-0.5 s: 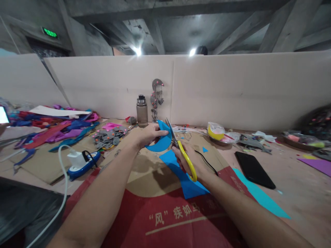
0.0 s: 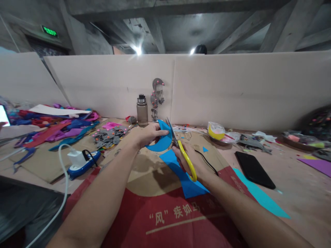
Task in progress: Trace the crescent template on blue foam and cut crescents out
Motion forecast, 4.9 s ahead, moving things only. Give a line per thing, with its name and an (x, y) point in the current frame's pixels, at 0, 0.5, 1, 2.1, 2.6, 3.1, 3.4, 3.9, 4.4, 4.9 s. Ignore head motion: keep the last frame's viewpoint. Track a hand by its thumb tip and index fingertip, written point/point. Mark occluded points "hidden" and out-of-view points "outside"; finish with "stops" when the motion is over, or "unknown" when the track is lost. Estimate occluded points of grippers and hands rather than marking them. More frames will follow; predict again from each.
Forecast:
yellow and red handled scissors: (181, 149) (180, 148) (192, 140) (200, 139) (203, 137) (205, 136) (210, 136) (205, 136) (190, 142) (196, 141)
blue foam crescent: (165, 140) (165, 139) (177, 129) (171, 124) (177, 129) (180, 125) (186, 125) (179, 124) (165, 121) (169, 123)
left hand: (170, 133)/(165, 135) (172, 132)/(164, 136) (175, 126)/(173, 128) (167, 132)/(168, 129) (170, 130)/(170, 134) (167, 126)/(174, 132) (182, 138)/(182, 134) (183, 134)/(181, 135) (172, 126)/(168, 130) (176, 130)/(174, 130)

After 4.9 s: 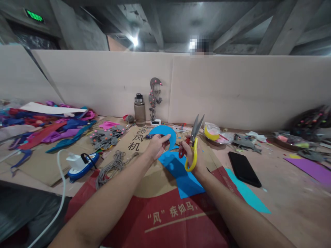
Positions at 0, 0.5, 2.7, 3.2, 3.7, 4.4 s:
yellow and red handled scissors: (192, 145) (196, 145) (212, 158) (222, 158) (213, 155) (204, 155)
blue foam crescent: (166, 131) (174, 135) (159, 152) stops
irregular blue foam piece with pointed tips: (171, 163) (171, 163) (173, 170) (171, 141) (170, 145) (168, 150)
left hand: (173, 135)/(171, 134) (179, 145)/(178, 143) (169, 169)/(166, 155) (162, 134)/(162, 131) unknown
right hand: (183, 140)/(187, 137) (183, 140)/(186, 136) (193, 139)/(199, 135) (195, 136)/(201, 134) (192, 138)/(198, 135) (190, 141)/(195, 137)

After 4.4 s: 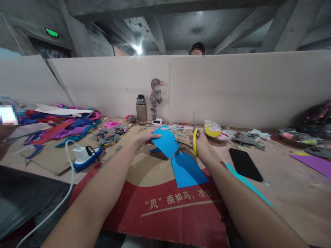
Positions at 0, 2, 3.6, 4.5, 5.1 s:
yellow and red handled scissors: (195, 136) (209, 151) (209, 151) (209, 151) (203, 150)
blue foam crescent: (155, 150) (158, 145) (149, 180) stops
irregular blue foam piece with pointed tips: (166, 142) (142, 106) (162, 122) (167, 123) (155, 120)
left hand: (163, 138)/(160, 137) (136, 112)/(135, 114) (155, 119)/(154, 118) (172, 128)/(169, 121) (159, 123)/(153, 126)
right hand: (188, 135)/(193, 131) (154, 137)/(155, 136) unknown

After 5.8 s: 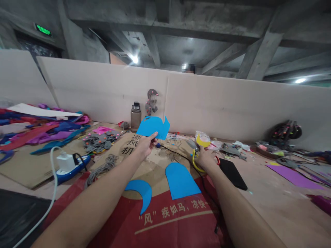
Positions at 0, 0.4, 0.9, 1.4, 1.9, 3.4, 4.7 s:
yellow and red handled scissors: (197, 154) (186, 148) (176, 155) (176, 155) (176, 154) (177, 153) (179, 152)
irregular blue foam piece with pointed tips: (154, 127) (160, 118) (155, 123) (158, 126) (158, 126) (159, 126) (162, 127)
left hand: (160, 132)/(153, 135) (168, 123)/(159, 127) (163, 126)/(159, 131) (167, 130)/(164, 135) (167, 130)/(164, 135) (168, 131)/(166, 134) (171, 132)/(167, 135)
right hand: (198, 158)/(201, 150) (180, 147)/(180, 141) (170, 148)/(169, 154) (171, 148)/(171, 158) (171, 147)/(171, 157) (172, 146)/(173, 156) (175, 145)/(173, 155)

